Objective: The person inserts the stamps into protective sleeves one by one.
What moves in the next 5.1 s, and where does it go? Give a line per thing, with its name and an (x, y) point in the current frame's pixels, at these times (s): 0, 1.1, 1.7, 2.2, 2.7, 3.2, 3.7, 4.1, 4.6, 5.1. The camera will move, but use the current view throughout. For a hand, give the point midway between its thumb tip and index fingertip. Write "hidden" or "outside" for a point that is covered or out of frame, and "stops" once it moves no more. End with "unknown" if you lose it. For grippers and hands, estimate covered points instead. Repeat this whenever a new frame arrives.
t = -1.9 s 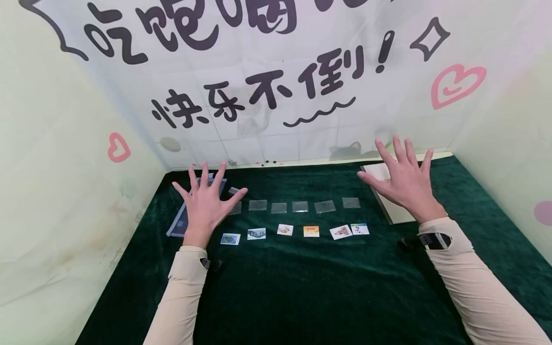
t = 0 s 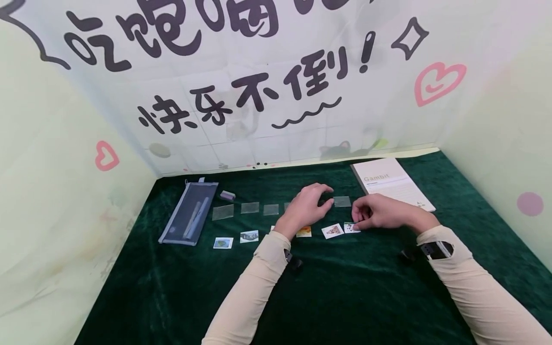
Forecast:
white and green panda stamp: (352, 228) (351, 218) (337, 207) (338, 198) (337, 197) (336, 198) (336, 200) (333, 204) stops
clear plastic stamp sleeve: (342, 201) hidden (326, 202) (317, 199) (317, 200) (320, 201) (321, 202) stops
left hand: (335, 197) (340, 200) (321, 202) (316, 200) (316, 201) stops
right hand: (357, 226) (355, 215) (342, 204) (344, 197) (344, 198) (343, 198) (343, 199) (341, 203) stops

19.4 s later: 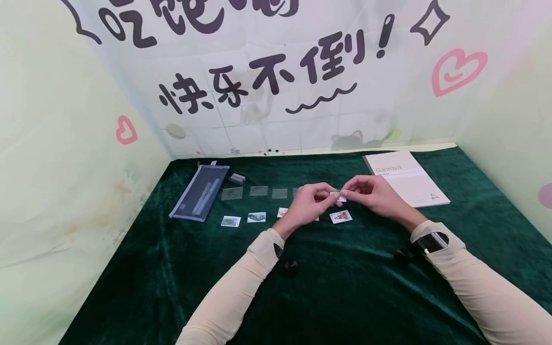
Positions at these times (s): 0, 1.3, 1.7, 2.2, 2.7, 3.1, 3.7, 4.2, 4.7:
white and green panda stamp: (340, 196) (365, 212) stops
clear plastic stamp sleeve: (338, 196) (363, 213) stops
white stamp with red figure: (341, 217) (341, 217) (339, 216) (339, 215) (338, 209) (339, 208) (341, 198) (342, 192) (345, 188)
left hand: (341, 196) (326, 190) (325, 191) (325, 192) (324, 193) (324, 189) (328, 187) (325, 191) (322, 193)
right hand: (345, 192) (368, 208) (344, 213) (343, 213) (343, 209) (344, 208) (343, 198) (348, 194) (352, 192)

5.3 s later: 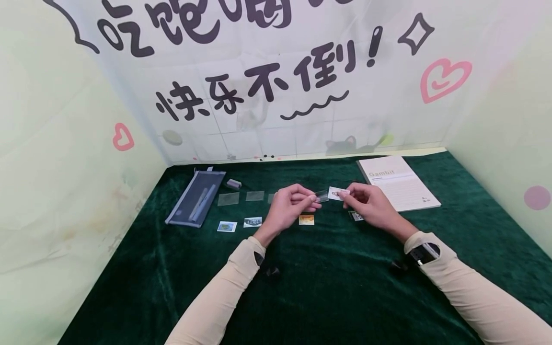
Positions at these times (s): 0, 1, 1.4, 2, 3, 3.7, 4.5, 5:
clear plastic stamp sleeve: (321, 197) (317, 202) (305, 222) (305, 222) (298, 217) (300, 194) (308, 203) (316, 208)
left hand: (316, 197) (319, 197) (320, 199) (313, 207) (298, 217) (308, 199) (316, 203) (318, 207)

